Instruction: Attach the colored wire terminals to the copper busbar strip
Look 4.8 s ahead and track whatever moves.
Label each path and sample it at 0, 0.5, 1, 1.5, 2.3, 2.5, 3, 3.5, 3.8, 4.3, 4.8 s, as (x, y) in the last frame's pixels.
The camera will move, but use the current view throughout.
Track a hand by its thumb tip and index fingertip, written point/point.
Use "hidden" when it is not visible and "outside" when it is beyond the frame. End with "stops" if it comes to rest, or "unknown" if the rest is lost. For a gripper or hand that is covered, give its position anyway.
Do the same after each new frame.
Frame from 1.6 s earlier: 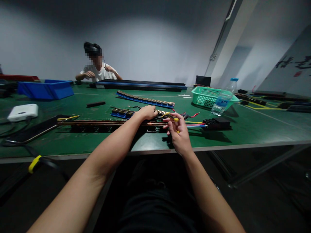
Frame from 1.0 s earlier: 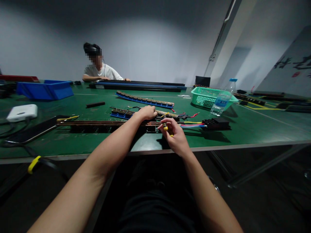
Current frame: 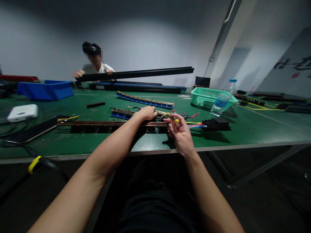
yellow-handled pliers: (174, 122) (169, 128) (179, 123) (205, 122) (195, 123) (200, 122) (211, 137) (209, 137) (204, 136) (182, 136) (180, 138)
right hand: (169, 123)/(171, 116) (162, 126)/(163, 123) (171, 123)/(176, 115) (209, 119)/(208, 113) (191, 121)/(191, 117) (198, 119)/(200, 114) (211, 137)/(218, 124) (210, 140)/(216, 125) (203, 138)/(210, 124) (181, 144)/(169, 132) (171, 144)/(176, 133)

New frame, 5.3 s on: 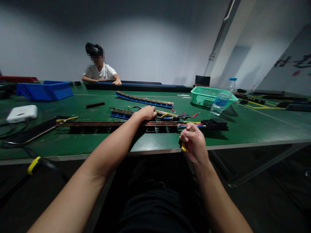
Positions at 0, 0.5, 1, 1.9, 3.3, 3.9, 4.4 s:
yellow-handled pliers: (185, 138) (186, 138) (184, 137) (178, 120) (195, 118) (202, 119) (175, 110)
right hand: (183, 131)/(188, 129) (193, 128)/(194, 128) (171, 138)/(180, 130) (171, 123)/(176, 103) (190, 116)/(189, 110) (206, 118)/(207, 108) (172, 106)/(169, 103)

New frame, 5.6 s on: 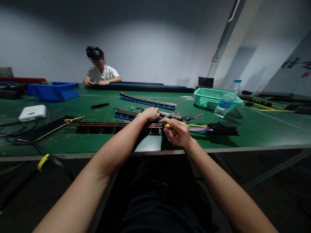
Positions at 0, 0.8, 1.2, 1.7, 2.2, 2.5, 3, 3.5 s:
yellow-handled pliers: (170, 128) (208, 135) (195, 140) (185, 137) (193, 142) (197, 148) (206, 113) (199, 116)
right hand: (165, 130)/(160, 123) (219, 137)/(217, 122) (186, 143)/(191, 128) (180, 144)/(175, 134) (185, 141)/(189, 131) (186, 147)/(196, 136) (203, 108)/(209, 100) (188, 114)/(190, 110)

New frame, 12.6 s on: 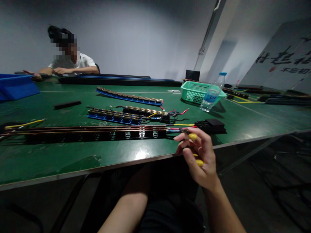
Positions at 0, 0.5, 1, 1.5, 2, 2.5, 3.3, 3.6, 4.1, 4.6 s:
yellow-handled pliers: (192, 142) (172, 143) (182, 151) (189, 150) (179, 155) (165, 114) (172, 114) (162, 116) (169, 122) (191, 113)
right hand: (185, 150)/(189, 130) (169, 158)/(154, 145) (169, 148)/(179, 145) (192, 129)/(195, 144) (159, 170)/(164, 143) (171, 95)/(155, 104) (174, 110)/(171, 101) (158, 114)/(157, 107) (165, 121)/(163, 111) (193, 106)/(192, 103)

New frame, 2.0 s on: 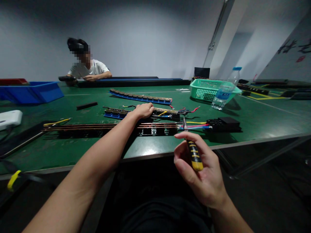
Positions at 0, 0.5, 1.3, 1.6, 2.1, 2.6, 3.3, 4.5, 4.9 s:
yellow-handled pliers: (192, 149) (176, 111) (183, 110) (174, 113) (181, 118) (203, 110) (208, 125) (200, 141) (191, 144)
right hand: (173, 162)/(176, 138) (182, 93)/(166, 102) (186, 106)/(182, 98) (170, 111)/(168, 105) (177, 117)/(175, 108) (205, 103)/(204, 100) (215, 121)/(212, 110) (191, 148)/(204, 131) (181, 151)/(190, 136)

